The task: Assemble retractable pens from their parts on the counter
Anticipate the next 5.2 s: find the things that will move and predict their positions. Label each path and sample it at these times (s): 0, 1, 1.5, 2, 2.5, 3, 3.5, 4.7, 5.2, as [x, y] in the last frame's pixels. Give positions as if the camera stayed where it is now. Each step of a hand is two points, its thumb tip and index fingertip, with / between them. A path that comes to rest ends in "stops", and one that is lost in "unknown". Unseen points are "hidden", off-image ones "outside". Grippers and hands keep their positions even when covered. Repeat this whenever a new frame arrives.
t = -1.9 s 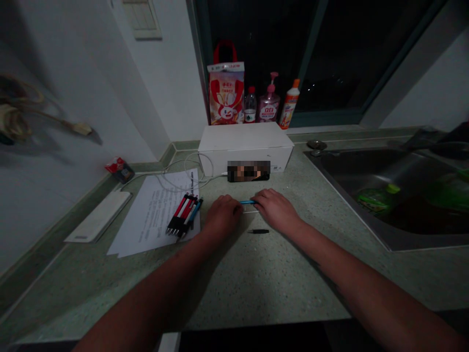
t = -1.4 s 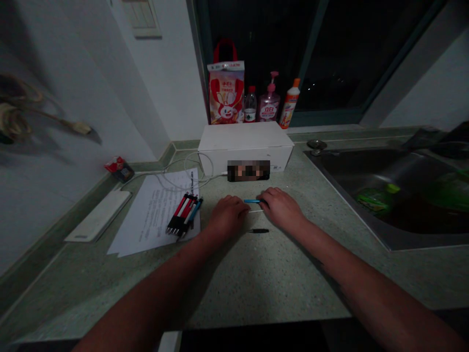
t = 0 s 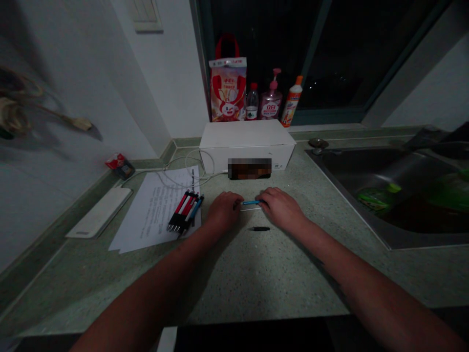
blue pen barrel: [253, 202] [254, 203] [265, 189] [264, 193] [265, 194] [262, 198] [255, 197] [253, 197] [254, 203]
thin white pen refill: [251, 209] [251, 209] [254, 210] [250, 210] [250, 202] [247, 200] hidden hidden hidden
black pen grip with tip: [260, 229] [260, 229] [260, 229] [260, 229] [260, 229] [260, 229] [260, 229] [238, 198] [239, 202]
left hand: [236, 205]/[242, 202] [238, 202]/[242, 198] [240, 209]/[242, 213] [236, 206]/[238, 209] [234, 203]/[237, 207] [232, 201]/[234, 204] [249, 206]/[249, 195] [235, 200]/[242, 197] [241, 205]/[246, 204]
right hand: [261, 203]/[257, 202] [258, 205]/[253, 204] [265, 193]/[263, 192] [267, 195]/[262, 193] [269, 196]/[264, 194] [265, 198]/[259, 196] [263, 202]/[253, 196] [264, 201]/[252, 197] [254, 205]/[248, 202]

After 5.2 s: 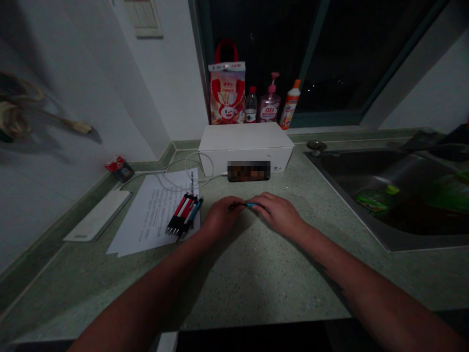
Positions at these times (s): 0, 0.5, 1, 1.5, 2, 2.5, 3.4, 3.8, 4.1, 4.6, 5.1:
blue pen barrel: [253, 205] [255, 208] [253, 204] [253, 203] [253, 202] [253, 203] [255, 202] [257, 201] [258, 198] stops
black pen grip with tip: [238, 204] [239, 207] [238, 207] [243, 203] [244, 203] [243, 204] [245, 202] [244, 200] [244, 199] [256, 214] [255, 214]
left hand: [240, 207]/[245, 206] [240, 209]/[244, 207] [241, 209]/[245, 210] [238, 201]/[240, 200] [240, 203]/[240, 201] [239, 202]/[239, 202] [239, 203]/[242, 203] [235, 201]/[238, 201] [235, 200]/[237, 200] [253, 226]/[253, 225] [252, 226]/[253, 226]
right hand: [254, 207]/[247, 204] [251, 211]/[249, 207] [251, 208]/[247, 211] [253, 205]/[249, 206] [253, 206]/[250, 206] [253, 206]/[250, 206] [253, 206]/[251, 209] [256, 202]/[255, 203] [258, 199]/[256, 198] [262, 191]/[266, 181] [261, 192]/[265, 183]

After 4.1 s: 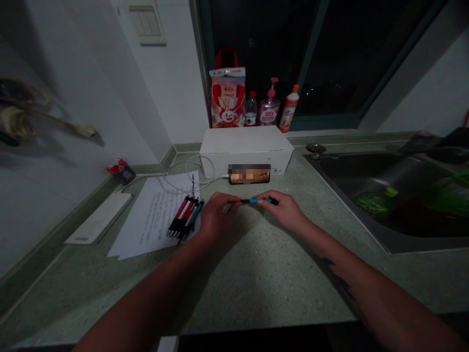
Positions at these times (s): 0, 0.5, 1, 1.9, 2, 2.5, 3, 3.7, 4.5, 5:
blue pen barrel: [259, 200] [261, 200] [261, 200] [261, 199] [262, 195] [284, 186] [282, 184] stops
black pen grip with tip: [245, 201] [256, 217] [255, 217] [256, 216] [255, 212] hidden hidden hidden hidden hidden
blue pen barrel: [196, 212] [196, 212] [196, 212] [196, 212] [196, 212] [196, 212] [196, 212] [224, 208] [254, 204] [251, 202]
black pen grip with tip: [188, 228] [188, 228] [188, 228] [188, 228] [188, 228] [188, 228] [188, 228] [213, 219] [238, 210] [237, 205]
left hand: [236, 203]/[238, 202] [254, 228]/[254, 228] [252, 228]/[253, 228] [253, 227]/[254, 227] [252, 225]/[253, 224] [249, 224]/[254, 215] [249, 224]/[254, 215] [198, 205]/[199, 208] [238, 213]/[243, 210] [236, 202]/[240, 210]
right hand: [258, 202]/[257, 201] [262, 194]/[267, 184] [261, 195]/[265, 186] [259, 196]/[263, 181] [253, 203]/[255, 185] [284, 192]/[286, 185] [285, 193]/[286, 189] [283, 189]/[287, 185] [261, 195]/[260, 201] [260, 200]/[259, 200]

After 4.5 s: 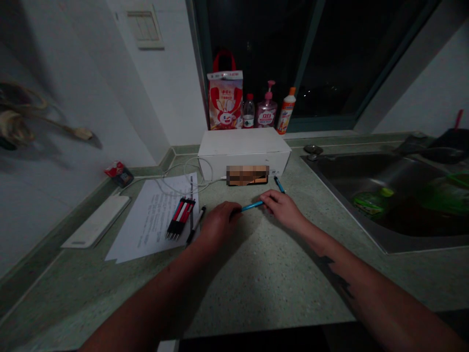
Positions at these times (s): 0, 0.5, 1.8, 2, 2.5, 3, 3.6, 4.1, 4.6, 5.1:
blue pen barrel: [252, 205] [249, 204] [256, 208] [251, 209] [258, 205] [255, 204] [269, 193] [251, 205] [255, 203] [255, 206]
black pen grip with tip: [237, 211] [235, 207] [236, 208] [236, 208] [233, 207] [239, 213] [241, 221] [243, 229] stops
thin white pen refill: hidden hidden hidden hidden [243, 206] [248, 207] [260, 222] [260, 231] stops
left hand: [237, 214]/[241, 211] [234, 204]/[238, 212] [237, 210]/[241, 208] [237, 209]/[241, 207] [237, 207]/[239, 205] [240, 217]/[248, 208] [240, 222]/[247, 221] [245, 217]/[247, 206] [243, 214]/[248, 213] [238, 217]/[242, 215]
right hand: [260, 197]/[258, 203] [258, 202]/[257, 202] [252, 209]/[251, 210] [253, 208]/[249, 212] [256, 207]/[254, 206] [256, 204]/[253, 203] [269, 190]/[266, 189] [253, 205]/[248, 205] [253, 208]/[244, 208] [252, 207]/[249, 205]

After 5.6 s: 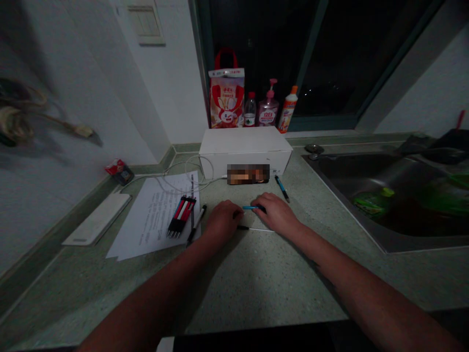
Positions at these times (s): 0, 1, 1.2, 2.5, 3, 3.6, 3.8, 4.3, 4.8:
black pen grip with tip: [243, 227] [240, 216] [239, 216] hidden [234, 212] [247, 207] [247, 207] [250, 207] [252, 209]
thin white pen refill: [260, 230] [251, 219] stops
left hand: [239, 214]/[242, 216] [241, 219]/[240, 219] [238, 217]/[240, 215] [232, 216]/[234, 214] [243, 215]/[243, 196] [240, 209]/[242, 208] [239, 208]/[242, 211] [241, 209]/[243, 211] [242, 211]/[245, 212]
right hand: [255, 209]/[252, 208] [249, 220]/[248, 219] [254, 213]/[252, 214] [257, 219]/[255, 222] [248, 218]/[240, 212] [254, 205]/[252, 209] [254, 205]/[252, 209] [251, 210]/[249, 203] [250, 212]/[246, 208]

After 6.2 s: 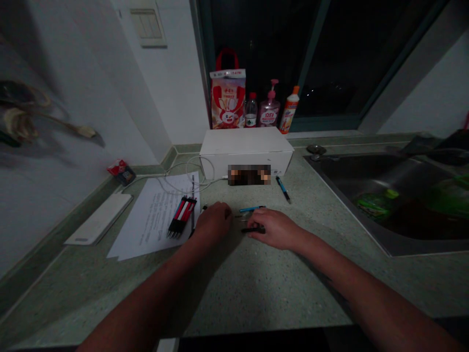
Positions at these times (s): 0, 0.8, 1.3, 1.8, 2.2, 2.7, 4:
black pen grip with tip: [254, 230] [250, 210] [249, 209] [253, 209] [249, 209] [251, 210] [259, 231]
left hand: [228, 216]/[230, 216] [244, 213]/[245, 214] [243, 212]/[245, 212] [243, 211]/[245, 210] [243, 210]/[245, 210] [242, 211]/[244, 211] [234, 216]/[237, 219]
right hand: [251, 234]/[249, 231] [253, 212]/[251, 213] [252, 210]/[251, 214] [252, 214]/[250, 209] [253, 211]/[252, 213] [251, 216]/[251, 209] [260, 217]/[258, 221]

